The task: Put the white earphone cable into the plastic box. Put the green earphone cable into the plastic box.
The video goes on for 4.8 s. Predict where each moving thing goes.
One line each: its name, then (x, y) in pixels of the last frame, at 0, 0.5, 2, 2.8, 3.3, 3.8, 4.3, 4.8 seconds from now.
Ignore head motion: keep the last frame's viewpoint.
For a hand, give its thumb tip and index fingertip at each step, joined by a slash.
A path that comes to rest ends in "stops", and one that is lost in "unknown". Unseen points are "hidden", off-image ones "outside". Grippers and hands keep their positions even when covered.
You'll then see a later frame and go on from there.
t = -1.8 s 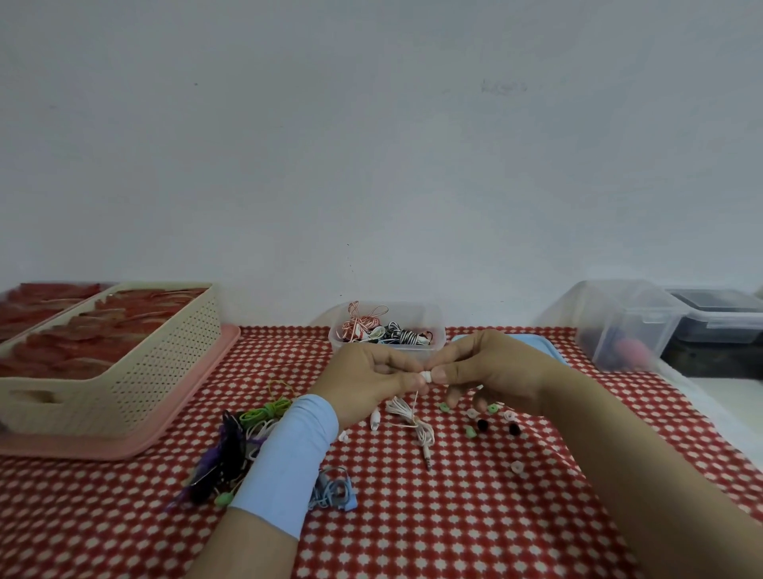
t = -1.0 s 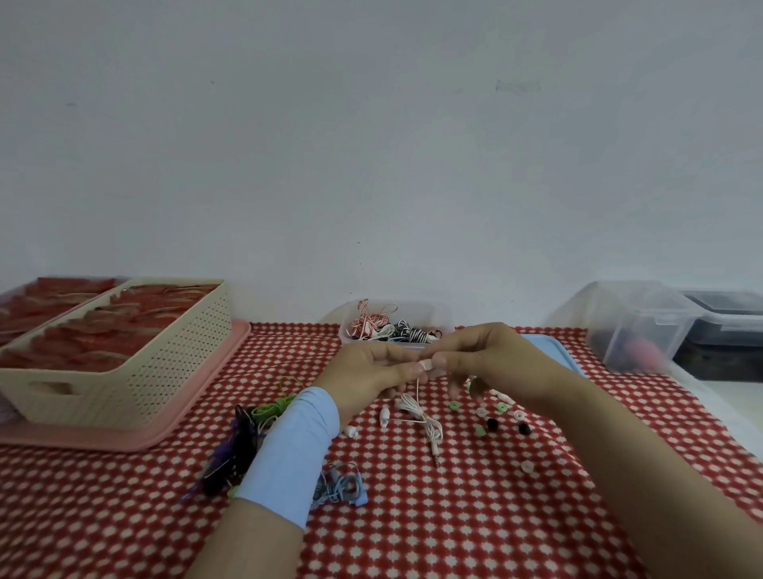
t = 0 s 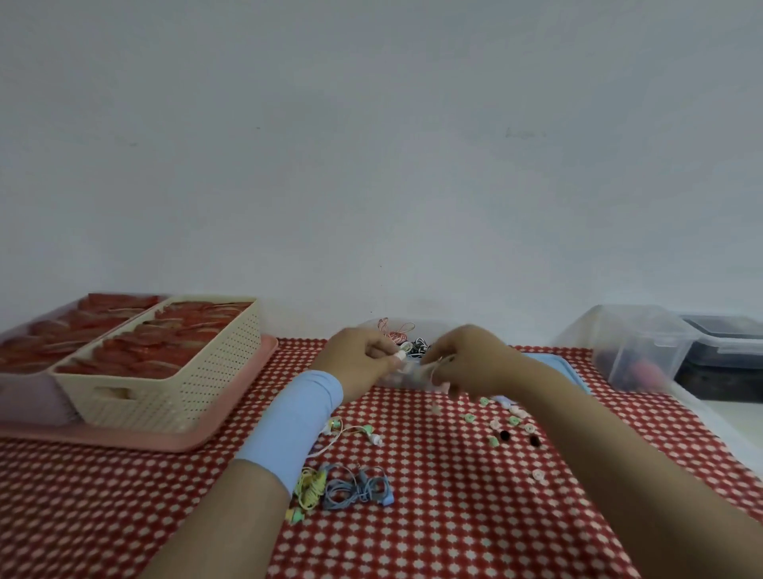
white earphone cable: (414, 374) (427, 331) (432, 340) stops
green earphone cable: hidden hidden (308, 414) (391, 334) (431, 408) (425, 413) (406, 414) (407, 412)
green ear tip: (470, 418) (470, 418) (470, 418) (470, 418) (470, 418) (470, 418) (461, 385) (452, 354)
left hand: (402, 357)/(403, 353) (413, 316)/(410, 319) (310, 422)/(316, 397) (385, 328)/(405, 324) (407, 397)/(403, 400) (457, 396)/(454, 384) (430, 377)/(432, 369) (427, 361)/(432, 359)
right hand: (439, 378)/(423, 373) (440, 322)/(426, 310) (359, 389)/(352, 398) (413, 348)/(403, 342) (479, 413)/(471, 413) (441, 365)/(453, 395) (443, 458)/(437, 443) (453, 357)/(450, 366)

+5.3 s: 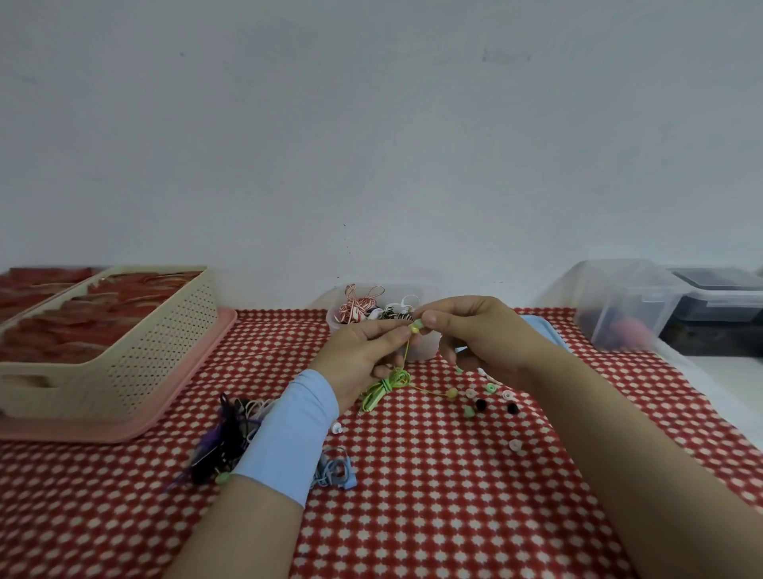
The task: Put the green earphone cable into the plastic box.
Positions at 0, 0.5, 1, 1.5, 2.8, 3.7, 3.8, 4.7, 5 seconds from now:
green earphone cable: (386, 387) (390, 387) (397, 389) (403, 390) (405, 398) (403, 391) (404, 394) stops
green ear tip: (418, 324) (417, 328) (419, 325) (421, 326) (425, 343) hidden hidden (427, 345) (427, 335)
left hand: (408, 332)/(418, 327) (408, 334)/(420, 331) (411, 331)/(425, 327) (412, 331)/(424, 329) (417, 348)/(425, 336) (414, 333)/(424, 343) (413, 332)/(426, 342) (421, 344)/(431, 342) (422, 337)/(430, 336)
right hand: (422, 318)/(410, 321) (423, 324)/(407, 326) (426, 321)/(405, 324) (428, 322)/(416, 325) (430, 346)/(416, 348) (421, 335)/(420, 334) (420, 330)/(418, 335) (429, 345)/(418, 350) (436, 329)/(421, 336)

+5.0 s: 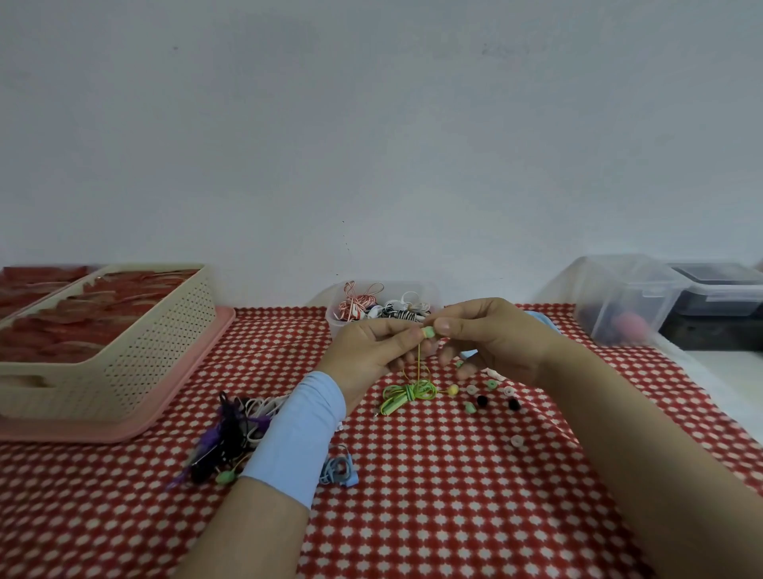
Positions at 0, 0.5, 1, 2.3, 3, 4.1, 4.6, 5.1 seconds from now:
green earphone cable: (408, 394) (410, 399) (411, 400) (417, 409) (436, 415) (414, 412) stops
green ear tip: (428, 332) (427, 343) (428, 341) (440, 402) (455, 486) stops
green ear tip: (470, 407) (470, 407) (470, 407) hidden hidden (439, 333) (439, 337) (434, 340)
left hand: (422, 334)/(431, 332) (421, 345)/(423, 340) (422, 350)/(423, 340) (443, 408)/(451, 391) (464, 385)/(462, 382) (425, 336)/(434, 327) (426, 336)/(437, 330) (420, 338)/(429, 336)
right hand: (437, 325)/(422, 333) (428, 342)/(418, 344) (435, 336)/(424, 336) (460, 386)/(460, 387) (470, 354)/(465, 351) (447, 340)/(430, 336) stops

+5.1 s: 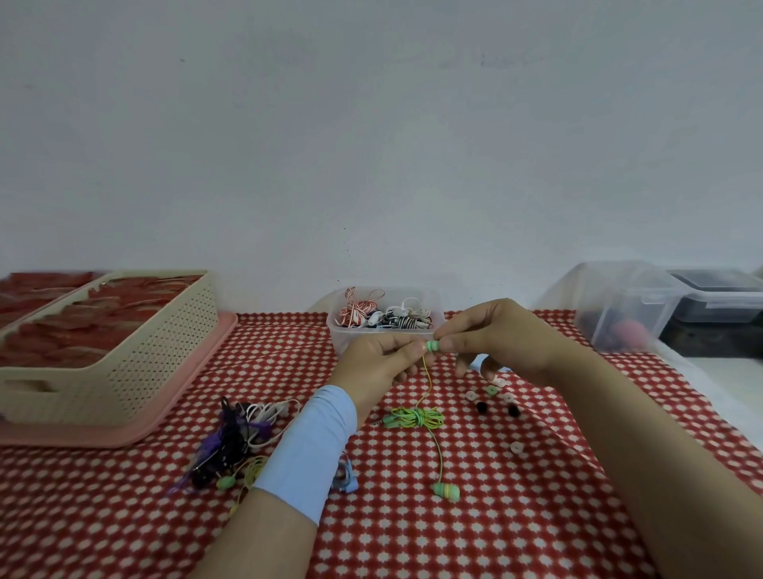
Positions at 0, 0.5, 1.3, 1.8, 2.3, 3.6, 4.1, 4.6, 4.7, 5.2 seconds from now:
green ear tip: (434, 346) (434, 348) (433, 352) (431, 343) (429, 347) (428, 345) (424, 343) (420, 341) (420, 340) (423, 349)
right hand: (443, 345)/(434, 342) (438, 349)/(428, 353) (437, 355)/(430, 355) (433, 346)/(427, 342) (438, 345)/(425, 343) (433, 346)/(423, 346) (421, 343)/(421, 340) (418, 340)/(417, 341) (424, 327)/(417, 335) (426, 347)/(419, 351)

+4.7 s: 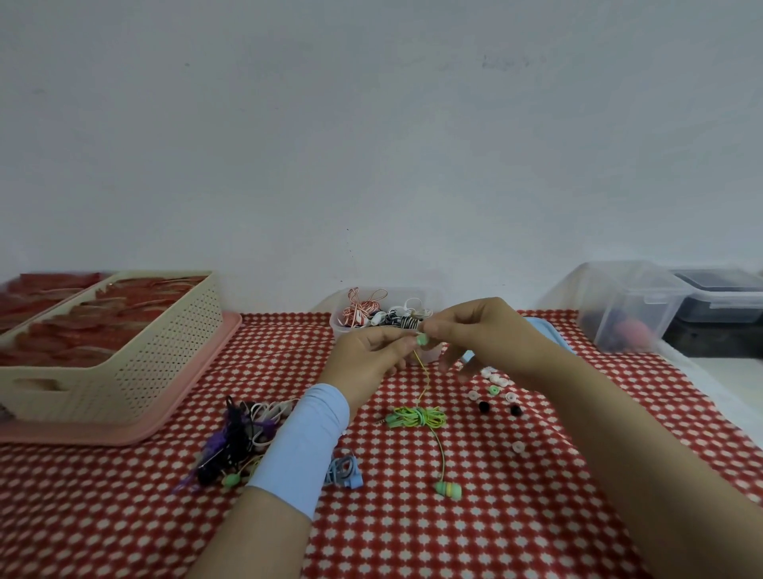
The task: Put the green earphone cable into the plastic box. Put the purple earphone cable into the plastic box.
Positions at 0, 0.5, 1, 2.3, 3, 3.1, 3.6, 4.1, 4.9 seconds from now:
green earphone cable: (416, 418) (418, 417) (417, 417) (404, 404) (371, 297) (365, 312) (365, 315) (364, 313) (362, 310)
purple earphone cable: (216, 442) (216, 442) (216, 442) (216, 442) (216, 442) (216, 442) (216, 442) (216, 442) (312, 404)
black earphone cable: (236, 436) (236, 436) (236, 436) (236, 436) (236, 436) (236, 436) (236, 436) (236, 436) (307, 419)
loosely coiled white earphone cable: (269, 414) (269, 414) (269, 414) (269, 414) (269, 414) (269, 414) (269, 414) (269, 414) (357, 390)
green ear tip: (457, 492) (457, 492) (457, 492) (456, 442) hidden hidden hidden hidden hidden
green ear tip: (422, 340) (425, 349) (430, 350) (406, 358) (370, 264) (368, 282) hidden hidden hidden
left hand: (412, 339)/(419, 334) (421, 346)/(428, 344) (422, 352)/(432, 345) (397, 359)/(403, 357) (365, 262)/(367, 266) (369, 278)/(366, 283) (348, 306)/(363, 302) (317, 344)/(322, 348) (302, 402)/(319, 377)
right hand: (426, 327)/(420, 335) (428, 347)/(421, 351) (433, 349)/(425, 357) (428, 396)/(440, 406) (377, 275)/(380, 287) (373, 291)/(382, 302) (389, 305)/(367, 312) (343, 345)/(325, 355) (378, 373)/(378, 374)

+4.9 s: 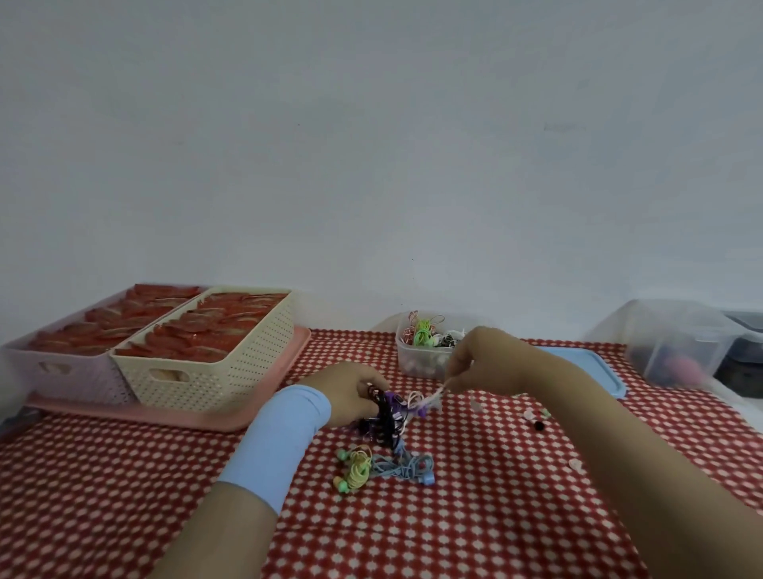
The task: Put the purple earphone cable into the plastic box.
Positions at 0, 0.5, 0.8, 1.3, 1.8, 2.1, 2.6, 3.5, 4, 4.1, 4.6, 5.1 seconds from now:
purple earphone cable: (395, 406) (393, 412) (395, 412) (391, 390) (404, 344) (434, 351) (483, 402) (498, 422) (485, 407) stops
black earphone cable: (380, 423) (388, 390) (365, 426) (370, 420) stops
loosely coiled white earphone cable: (416, 404) (412, 421) stops
left hand: (379, 407)/(391, 386) (387, 374)/(391, 360) (369, 398)/(356, 407) (392, 396)/(389, 393) (391, 333)/(396, 345) (427, 354)/(429, 352) (485, 402)/(463, 401) (506, 411)/(508, 403) (508, 387)/(517, 379) (507, 385)/(518, 379) (492, 379)/(503, 376) (494, 377)/(500, 374)
right hand: (446, 386)/(446, 387) (408, 389)/(399, 363) (396, 385)/(380, 377) (398, 372)/(396, 379) (409, 342)/(402, 345) (443, 353)/(434, 352) (506, 397)/(498, 395) (551, 399)/(543, 396) (555, 400)/(548, 397) (550, 389)/(540, 382) (531, 387)/(509, 388) (515, 400)/(508, 400)

